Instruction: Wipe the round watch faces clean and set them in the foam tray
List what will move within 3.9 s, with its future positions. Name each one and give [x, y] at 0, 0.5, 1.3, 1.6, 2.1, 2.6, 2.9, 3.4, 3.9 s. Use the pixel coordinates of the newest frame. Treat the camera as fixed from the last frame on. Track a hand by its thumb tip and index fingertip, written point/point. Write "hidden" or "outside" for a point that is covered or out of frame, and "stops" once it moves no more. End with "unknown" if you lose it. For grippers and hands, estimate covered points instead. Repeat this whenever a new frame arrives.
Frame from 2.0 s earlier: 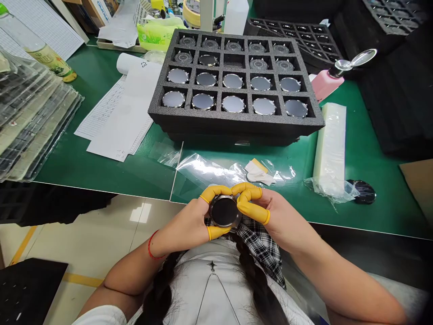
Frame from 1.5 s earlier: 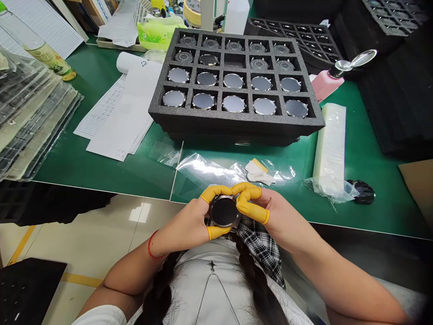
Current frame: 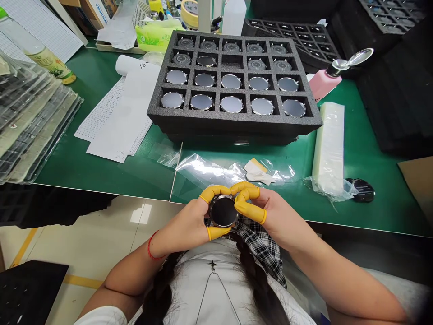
round black watch face: [223, 211] [222, 213] [222, 213] [227, 216] [237, 224] [247, 255] [247, 267] [254, 279] [250, 272]
left hand: [232, 226]/[231, 194] [232, 226]/[232, 195] [231, 229]/[231, 198] [235, 229]/[236, 198] [250, 248]/[248, 207] [254, 276]/[259, 237] [255, 289]/[258, 246] [263, 300]/[267, 259] [263, 293]/[255, 243]
right hand: [233, 204]/[236, 210] [231, 206]/[234, 210] [233, 203]/[235, 202] [217, 220]/[220, 215] [247, 206]/[239, 227] [240, 276]/[233, 247] [237, 284]/[232, 259] [246, 286]/[236, 265] [266, 303]/[250, 276]

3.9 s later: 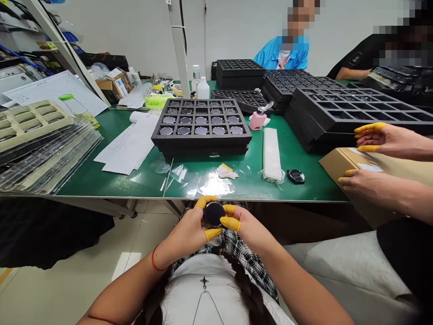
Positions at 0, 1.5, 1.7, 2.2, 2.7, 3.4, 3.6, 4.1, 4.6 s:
round black watch face: [214, 215] [215, 186] [216, 187] [205, 102] [202, 111] stops
round black watch face: [216, 112] [216, 112] [216, 112] [216, 112] [216, 112] [212, 100] [192, 156] [204, 184] [201, 196]
left hand: [223, 228]/[219, 203] [221, 197]/[217, 182] [221, 198]/[222, 182] [193, 187]/[193, 175] [205, 204]/[206, 191] [196, 182]/[201, 177] [188, 182]/[196, 163] [213, 192]/[214, 175] [204, 203]/[206, 183]
right hand: [219, 221]/[213, 215] [218, 187]/[216, 190] [219, 187]/[215, 191] [208, 100]/[209, 98] [202, 112]/[203, 108] [211, 105]/[213, 101] [196, 151]/[191, 150] [206, 180]/[192, 173] [225, 180]/[215, 173]

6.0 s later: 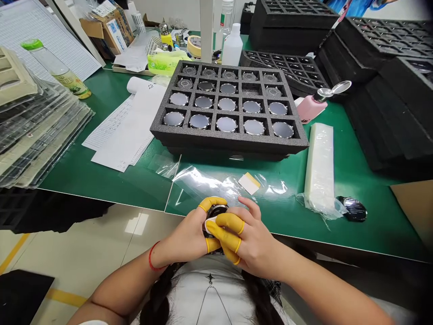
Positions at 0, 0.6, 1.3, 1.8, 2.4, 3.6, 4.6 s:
round black watch face: [216, 221] [220, 221] [218, 213] [223, 215] [222, 210] [210, 202] [205, 197]
small white wiping cloth: [210, 223] [245, 201] [230, 226] [242, 214] [233, 231] [250, 187] [250, 187]
round clear protective film: [197, 179] [197, 179] [197, 179] [197, 179] [197, 179] [197, 179] [222, 223]
left hand: [228, 238]/[227, 205] [232, 241]/[228, 206] [226, 230]/[220, 199] [233, 231]/[227, 201] [232, 224]/[222, 193] [225, 219]/[214, 188] [221, 207]/[207, 185]
right hand: [222, 235]/[207, 230] [256, 207]/[240, 207] [242, 232]/[224, 227] [255, 221]/[237, 211] [248, 239]/[228, 235] [232, 220]/[229, 195] [240, 225]/[231, 228]

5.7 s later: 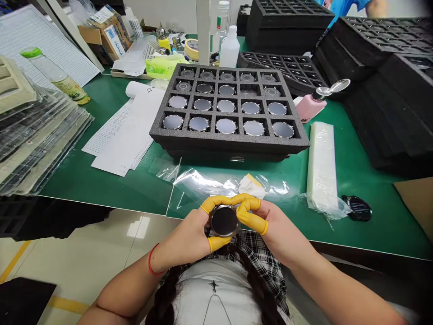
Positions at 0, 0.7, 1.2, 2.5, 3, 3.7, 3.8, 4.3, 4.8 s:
round black watch face: [224, 221] [223, 223] [223, 224] [220, 228] [220, 235] [209, 211] [208, 209] [208, 206] [212, 209]
round clear protective film: [225, 220] [224, 223] [224, 224] [220, 228] hidden hidden hidden hidden hidden
left hand: [234, 235]/[233, 206] [234, 238]/[232, 209] [233, 237]/[232, 207] [224, 246]/[229, 214] [230, 256]/[231, 219] [214, 224]/[212, 195] [214, 221]/[210, 194] [214, 216]/[210, 192] [218, 219]/[215, 197]
right hand: [234, 215]/[238, 220] [232, 217]/[237, 220] [232, 217]/[234, 220] [216, 239]/[211, 215] [224, 216]/[220, 240] [202, 211]/[198, 209] [202, 205]/[197, 208] [214, 195]/[208, 200] [216, 214]/[207, 208]

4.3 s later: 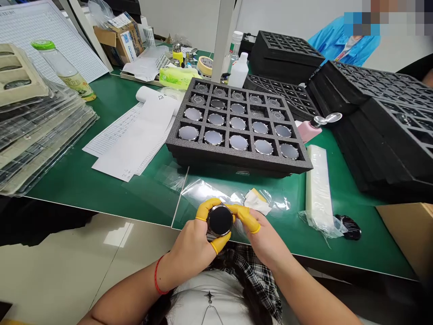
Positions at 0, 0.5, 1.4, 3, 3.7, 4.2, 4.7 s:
round black watch face: [220, 220] [224, 223] [231, 229] [234, 229] [262, 102] [256, 114] [256, 114]
left hand: [225, 231]/[220, 205] [229, 234]/[225, 210] [235, 244]/[236, 225] [245, 246]/[240, 215] [222, 223]/[226, 208] unknown
right hand: [232, 211]/[223, 214] [236, 230]/[223, 223] [243, 233]/[238, 238] [249, 236]/[241, 244] [265, 96]/[267, 93] [261, 111]/[262, 107] [279, 111]/[282, 108]

